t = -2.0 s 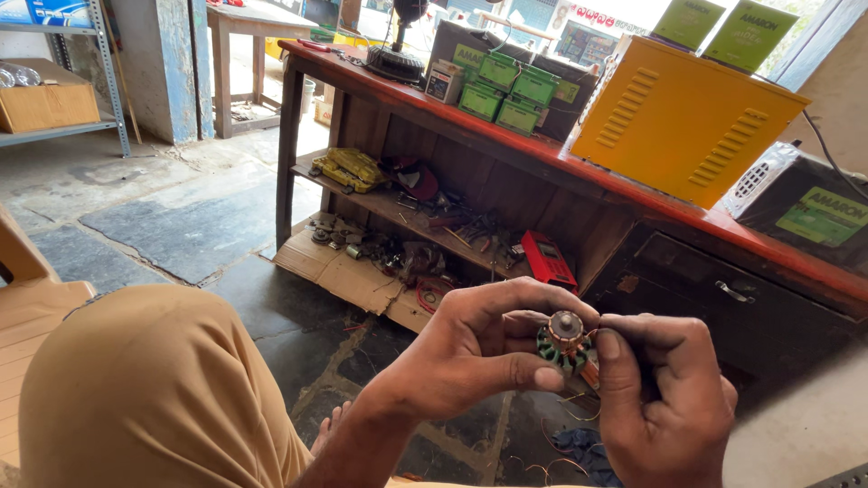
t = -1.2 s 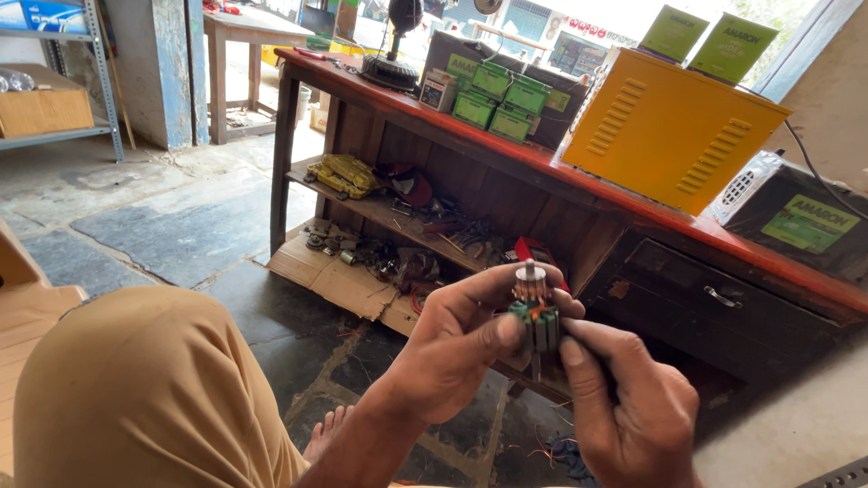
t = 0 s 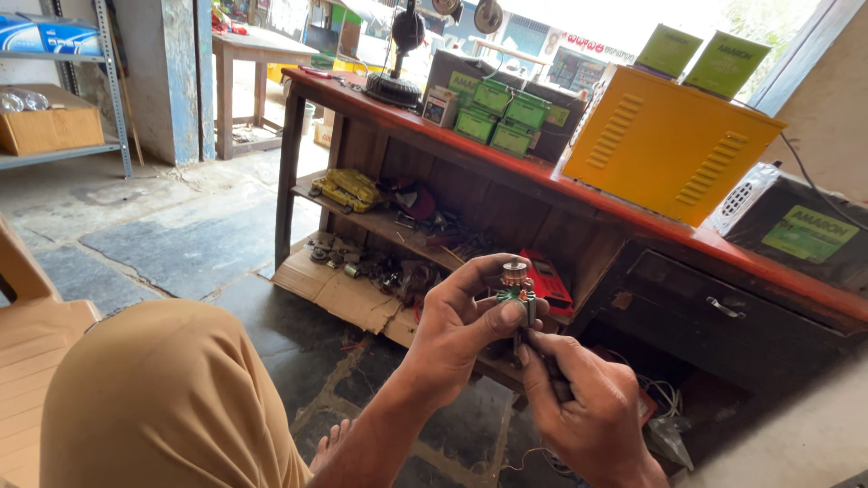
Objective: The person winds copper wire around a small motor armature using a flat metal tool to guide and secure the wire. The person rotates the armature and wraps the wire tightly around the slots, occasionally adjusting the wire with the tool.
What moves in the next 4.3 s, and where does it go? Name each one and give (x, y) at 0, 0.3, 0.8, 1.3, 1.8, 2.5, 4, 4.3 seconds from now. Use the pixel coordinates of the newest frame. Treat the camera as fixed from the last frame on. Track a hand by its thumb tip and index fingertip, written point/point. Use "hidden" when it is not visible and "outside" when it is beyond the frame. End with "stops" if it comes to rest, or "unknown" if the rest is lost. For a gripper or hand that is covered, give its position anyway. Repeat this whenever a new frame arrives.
small motor armature: (517, 298) (518, 293) (535, 309) (552, 322) (561, 325) (573, 342) (512, 290) (507, 289)
copper wire: (523, 336) (522, 334) (546, 328) (572, 322) (587, 327) (597, 330) (530, 320) (519, 329)
left hand: (516, 307)/(521, 265) (513, 296)/(520, 263) (539, 308)/(538, 297) (555, 322)/(559, 308) (575, 357)/(572, 301) (575, 372)/(581, 314) (493, 278)/(515, 263) (492, 281)/(507, 264)
right hand: (521, 351)/(526, 338) (523, 356)/(522, 337) (550, 347)/(558, 333) (579, 325)/(592, 315) (587, 332)/(605, 320) (616, 335)/(609, 322) (534, 333)/(533, 327) (522, 344)/(521, 332)

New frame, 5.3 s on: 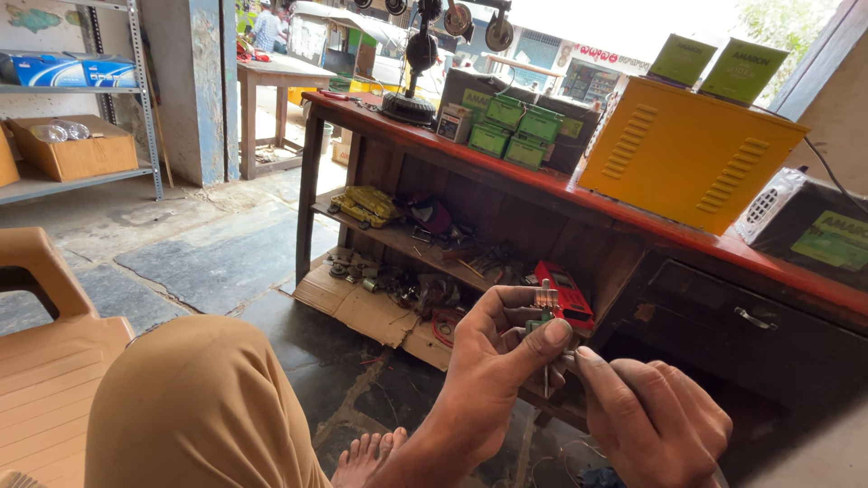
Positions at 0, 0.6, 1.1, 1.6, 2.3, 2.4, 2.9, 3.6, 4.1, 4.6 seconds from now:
small motor armature: (545, 323) (568, 338) (577, 352) (577, 360) (592, 366) (590, 365) (610, 384) (575, 351) (533, 308) (525, 308)
copper wire: (568, 354) (593, 358) (603, 370) (604, 374) (620, 371) (619, 368) (642, 382) (604, 351) (553, 339) (537, 350)
left hand: (560, 323)/(548, 300) (577, 344)/(577, 322) (589, 391)/(589, 321) (592, 402)/(590, 329) (604, 404)/(600, 330) (596, 402)/(598, 332) (616, 422)/(618, 347) (564, 375)/(585, 320) (506, 298)/(537, 273) (512, 299)/(517, 291)
right hand: (589, 357)/(593, 351) (597, 370)/(612, 354) (599, 394)/(615, 374) (597, 404)/(614, 379) (621, 391)/(655, 371) (631, 390)/(663, 366) (657, 385)/(693, 374) (622, 357)/(627, 338) (570, 355)/(555, 340) (541, 370)/(536, 348)

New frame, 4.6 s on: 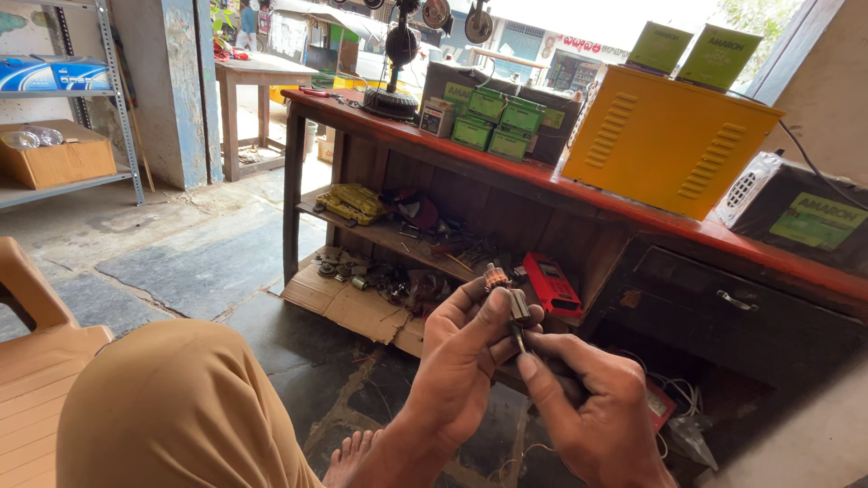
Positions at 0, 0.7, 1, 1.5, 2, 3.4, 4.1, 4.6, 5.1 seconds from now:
small motor armature: (509, 301) (532, 318) (545, 344) (552, 350) (550, 331) (530, 317) (507, 300) (533, 315) (515, 306)
copper wire: (522, 343) (556, 337) (563, 328) (571, 324) (569, 323) (551, 329) (515, 353) (562, 329) (529, 350)
left hand: (495, 293)/(502, 285) (536, 313)/(527, 306) (536, 306)/(550, 322) (538, 308)/(565, 334) (558, 336)/(551, 309) (500, 303)/(538, 291) (507, 296)/(501, 280) (538, 309)/(527, 296) (527, 305)/(508, 286)
right hand: (525, 362)/(521, 341) (569, 344)/(576, 327) (574, 331)/(583, 316) (582, 323)/(590, 314) (577, 327)/(588, 318) (562, 347)/(559, 324) (517, 375)/(515, 359) (574, 335)/(584, 319) (548, 363)/(552, 346)

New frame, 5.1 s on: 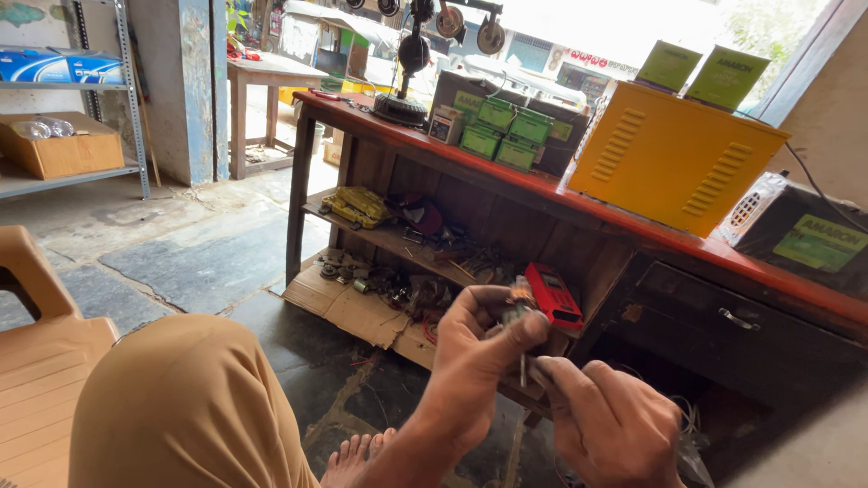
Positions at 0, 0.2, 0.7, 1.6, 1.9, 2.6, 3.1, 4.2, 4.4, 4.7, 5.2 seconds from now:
small motor armature: (521, 314) (544, 333) (551, 340) (568, 353) (569, 354) (553, 344) (540, 328) (529, 316) (538, 314) (546, 317) (526, 317)
copper wire: (533, 359) (568, 353) (578, 341) (595, 364) (602, 353) (579, 335) (558, 343) (545, 342) (565, 333) (569, 338) (540, 353)
left hand: (533, 314)/(514, 294) (553, 336)/(538, 313) (559, 348)/(552, 318) (574, 385)/(569, 323) (568, 381)/(571, 324) (546, 366)/(560, 312) (517, 313)/(553, 301) (532, 323)/(520, 296) (557, 344)/(529, 291) (556, 348)/(527, 265) (530, 345)/(530, 280)
right hand: (552, 372)/(557, 356) (574, 354)/(592, 343) (581, 349)/(596, 334) (592, 372)/(632, 365) (608, 352)/(624, 342) (588, 341)/(593, 337) (557, 350)/(567, 334) (531, 356)/(551, 346) (557, 343)/(574, 337) (565, 349)/(578, 339) (538, 370)/(544, 349)

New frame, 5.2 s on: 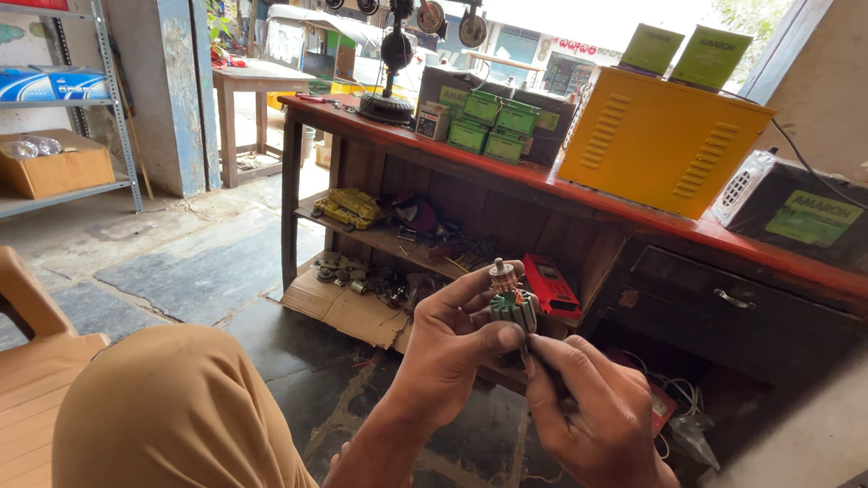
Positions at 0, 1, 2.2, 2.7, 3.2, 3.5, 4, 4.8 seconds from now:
small motor armature: (513, 305) (543, 338) (547, 340) (536, 345) (534, 340) (515, 298) (478, 292) (440, 287)
copper wire: (528, 340) (563, 348) (564, 349) (556, 360) (558, 357) (537, 312) (511, 293) (483, 273)
left hand: (516, 332)/(517, 268) (534, 335)/(553, 310) (526, 348)/(574, 335) (527, 365)/(544, 333) (534, 359)/(542, 325) (517, 317)/(525, 277) (443, 183)/(455, 211) (427, 277)/(429, 273)
right hand: (527, 357)/(532, 336) (572, 355)/(579, 341) (563, 353)/(581, 340) (548, 373)/(567, 357) (553, 356)/(573, 349) (537, 311)/(556, 304) (406, 403)/(413, 398) (398, 409)/(405, 402)

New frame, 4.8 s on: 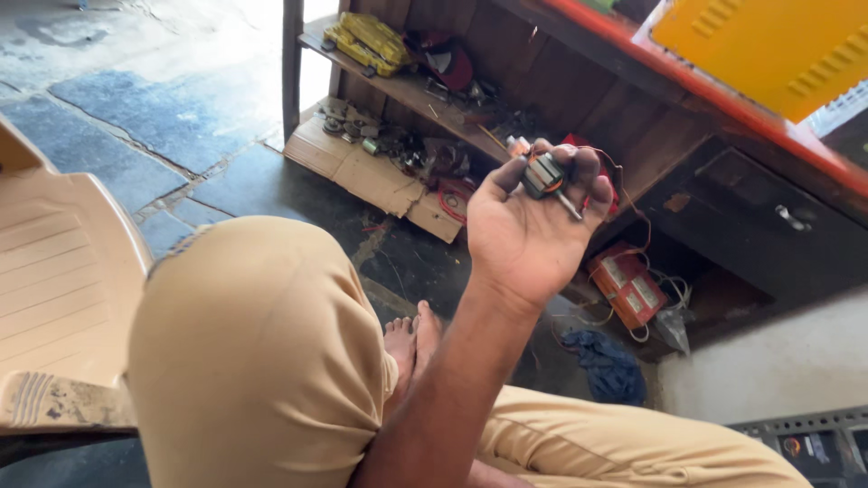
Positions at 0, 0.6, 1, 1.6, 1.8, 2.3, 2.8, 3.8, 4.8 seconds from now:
small motor armature: (542, 175) (542, 179) (564, 194) (581, 194) (593, 200) (718, 231) (765, 295) (806, 307) (839, 332)
copper wire: (610, 163) (573, 151) (613, 180) (636, 198) (650, 211) (798, 255) (825, 329) (849, 375) hidden
left hand: (522, 160)/(533, 154) (516, 157)/(520, 158) (541, 182)/(568, 161) (578, 197)/(604, 167) (589, 207)/(620, 172) (711, 267)/(745, 210) (772, 332)/(785, 277) (812, 340)/(822, 295) (858, 355)/(853, 318)
right hand: (442, 301)/(448, 294) (448, 315)/(452, 306) (454, 318)/(456, 309) (464, 330)/(465, 322) (471, 337)/(470, 328) (552, 329)/(550, 317) outside outside/(865, 344) (861, 360)/(849, 356)

